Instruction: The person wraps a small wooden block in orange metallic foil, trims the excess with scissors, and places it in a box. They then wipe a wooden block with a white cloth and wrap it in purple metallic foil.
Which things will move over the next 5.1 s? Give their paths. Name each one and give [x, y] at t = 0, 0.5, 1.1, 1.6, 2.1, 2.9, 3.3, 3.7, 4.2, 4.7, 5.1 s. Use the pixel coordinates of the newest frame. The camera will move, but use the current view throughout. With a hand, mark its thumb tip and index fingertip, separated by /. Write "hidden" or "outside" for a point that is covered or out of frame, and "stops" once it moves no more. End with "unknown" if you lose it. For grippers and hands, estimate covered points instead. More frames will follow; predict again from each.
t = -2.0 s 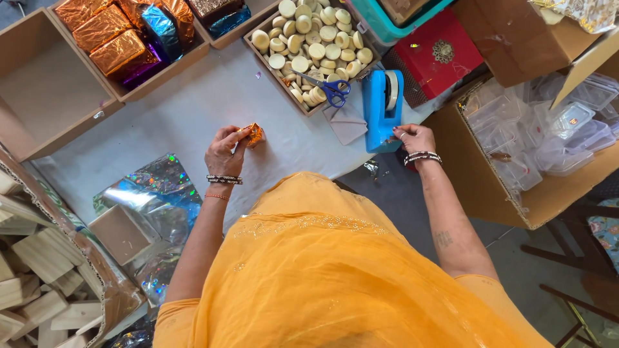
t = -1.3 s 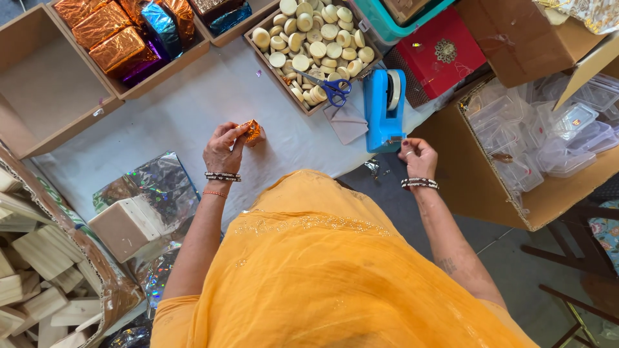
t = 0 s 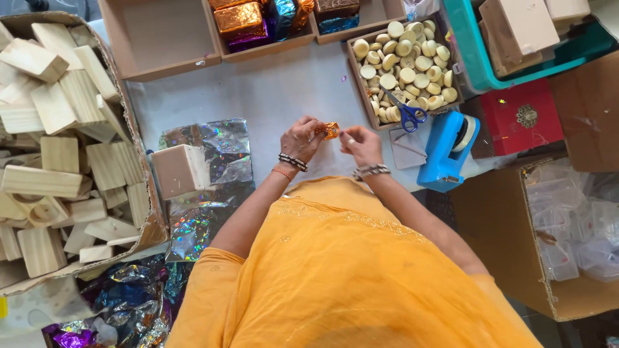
orange foil-wrapped block: [331, 130] [326, 132] [330, 128] [330, 126] [329, 128] [329, 127] [329, 127] [328, 126] [328, 128] [306, 110] [323, 115]
left hand: [324, 132]/[323, 128] [326, 134]/[327, 127] [322, 129]/[326, 122] [324, 128]/[325, 120] [324, 131]/[325, 120] [322, 129]/[325, 121] [321, 130]/[320, 125] [325, 133]/[321, 129] [328, 141]/[323, 128] [294, 109]/[285, 100] [299, 119]/[298, 112]
right hand: [342, 134]/[344, 134] [328, 127]/[332, 130] [333, 133]/[339, 139] [331, 135]/[338, 130] [330, 131]/[333, 128] [331, 127]/[332, 133] [332, 127]/[333, 133] [331, 128]/[333, 136] [331, 131]/[340, 133] [344, 128]/[348, 122] [339, 127]/[343, 115]

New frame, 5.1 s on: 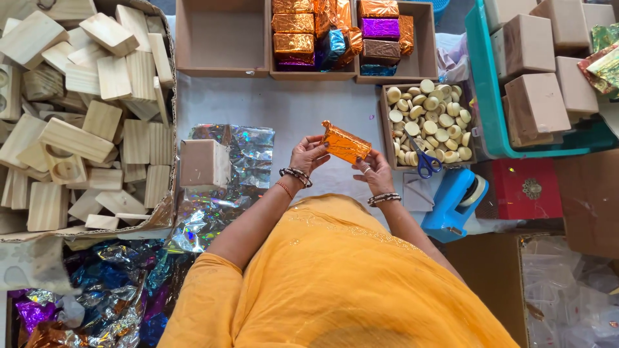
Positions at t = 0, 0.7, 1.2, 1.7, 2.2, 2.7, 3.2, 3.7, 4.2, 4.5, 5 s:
orange foil-wrapped block: [346, 145] [346, 145] [344, 140] [347, 142] [343, 139] [343, 143] [366, 130] [429, 65] [415, 59] [416, 63] [418, 67]
left hand: [325, 144]/[323, 138] [319, 139]/[318, 136] [311, 131]/[320, 132] [324, 135]/[322, 126] [321, 135]/[317, 127] [310, 134]/[309, 135] [307, 175]/[302, 148] stops
right hand: [359, 159]/[364, 149] [362, 157]/[368, 142] [363, 149]/[367, 138] [372, 152]/[378, 137] [362, 152]/[361, 142] [358, 160]/[366, 136] [381, 143]/[380, 137] [431, 71]/[438, 78] [417, 68]/[421, 75] [428, 69]/[426, 75] [436, 70]/[438, 69]

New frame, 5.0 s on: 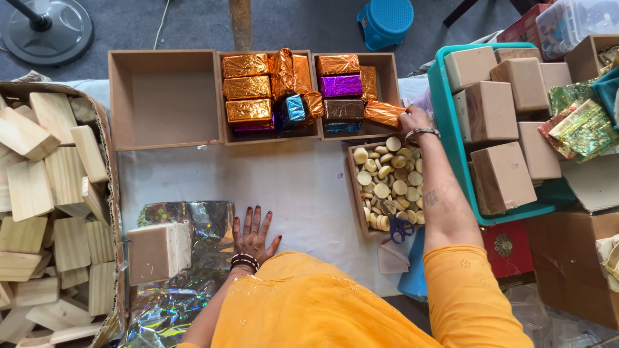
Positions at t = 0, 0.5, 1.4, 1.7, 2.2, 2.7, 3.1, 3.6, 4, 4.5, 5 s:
wooden block with swivel lid: [14, 271] [14, 271] [14, 271] [14, 271] [14, 271] [14, 271] [14, 271] [14, 271] [14, 271] [35, 239] [71, 257]
left hand: [278, 237]/[269, 212] [277, 237]/[268, 212] [275, 232]/[267, 207] [277, 235]/[266, 209] [295, 253]/[286, 238] outside outside outside outside/[131, 331] [76, 219]/outside [109, 250]/[75, 248]
right hand: [403, 116]/[405, 113] [401, 111]/[401, 103] [330, 247]/[327, 238] [333, 260]/[331, 243] [335, 256]/[332, 236] [330, 252]/[328, 239] [338, 235]/[336, 222] [341, 218]/[343, 205] [333, 222]/[348, 201] [330, 257]/[355, 218] [321, 259]/[346, 220]

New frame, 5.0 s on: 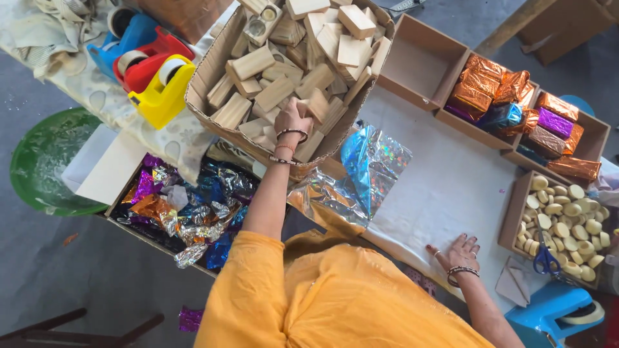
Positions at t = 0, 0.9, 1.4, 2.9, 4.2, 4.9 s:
wooden block with swivel lid: [313, 104] [410, 182] [399, 189] [408, 187] [447, 200] [448, 188]
small white cloth: [515, 282] [515, 282] [522, 279] [502, 278] [486, 233] [466, 202]
left hand: [312, 123]/[296, 107] [396, 202]/[384, 176] [374, 194]/[363, 180] [385, 193]/[383, 178] [426, 191]/[426, 193] [436, 192]/[435, 198]
right hand: [426, 247]/[468, 233] [416, 238]/[458, 225] [484, 273]/[505, 263] [480, 278]/[489, 269] [479, 216]/[482, 209] [443, 197]/[453, 185]

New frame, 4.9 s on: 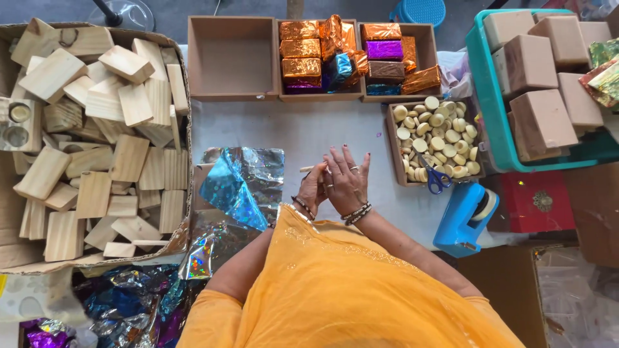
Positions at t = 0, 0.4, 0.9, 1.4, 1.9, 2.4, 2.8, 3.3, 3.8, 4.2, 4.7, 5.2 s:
wooden block with swivel lid: [313, 170] [322, 171] [334, 196] [334, 198] [332, 176] [315, 153] [325, 171] [336, 181] [336, 182] [334, 181] [327, 168] [326, 164]
small white cloth: [329, 176] [348, 175] [347, 183] [346, 190] [346, 196] [352, 173] hidden hidden hidden hidden [332, 151] [331, 146]
left hand: [323, 167]/[329, 170] [320, 168]/[326, 168] [335, 193]/[341, 180] [325, 168]/[336, 174] [311, 151]/[326, 152] [301, 142]/[318, 134] [320, 153]/[334, 142] [327, 155]/[340, 147] [327, 155]/[344, 159] [326, 158]/[339, 152] [319, 154]/[330, 151] [313, 155]/[328, 152]
right hand: [325, 172]/[326, 157] [347, 165]/[346, 157] [341, 185]/[337, 164] [336, 165]/[336, 163] [352, 168]/[340, 171] [339, 170]/[337, 173] [326, 169]/[310, 144] [327, 152]/[320, 125] [335, 149]/[328, 124] [333, 149]/[337, 122] [336, 166]/[327, 147] [317, 178]/[303, 162]

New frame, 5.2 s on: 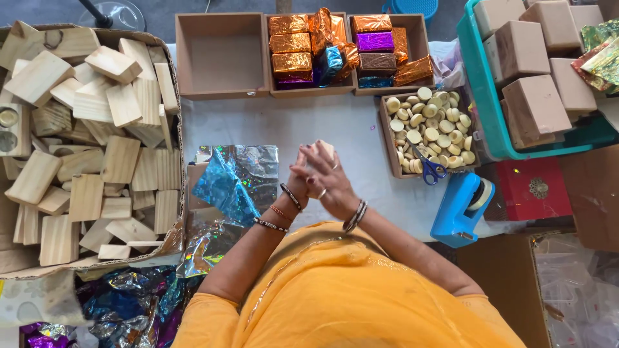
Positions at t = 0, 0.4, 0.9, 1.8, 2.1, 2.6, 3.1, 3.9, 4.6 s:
wooden block with swivel lid: [322, 160] [312, 167] [312, 159] [303, 155] [310, 146] [311, 150] [316, 169] [318, 158] [322, 166]
small white cloth: [325, 143] [324, 139] [318, 154] [307, 178] [305, 153] [303, 159] [315, 167] [330, 177] [329, 182]
left hand: [308, 152]/[323, 148] [308, 145]/[324, 137] [304, 140]/[318, 142] [293, 148]/[305, 147] [300, 139]/[323, 135] [310, 146]/[318, 129] [310, 146]/[330, 146] [315, 147]/[316, 145] [316, 154]/[324, 153]
right hand: [312, 175]/[298, 159] [306, 183]/[293, 175] [353, 134]/[346, 137] [297, 181]/[292, 165] [314, 161]/[305, 135] [306, 162]/[304, 137] [318, 148]/[313, 129] [339, 151]/[320, 149] [328, 136]/[329, 117]

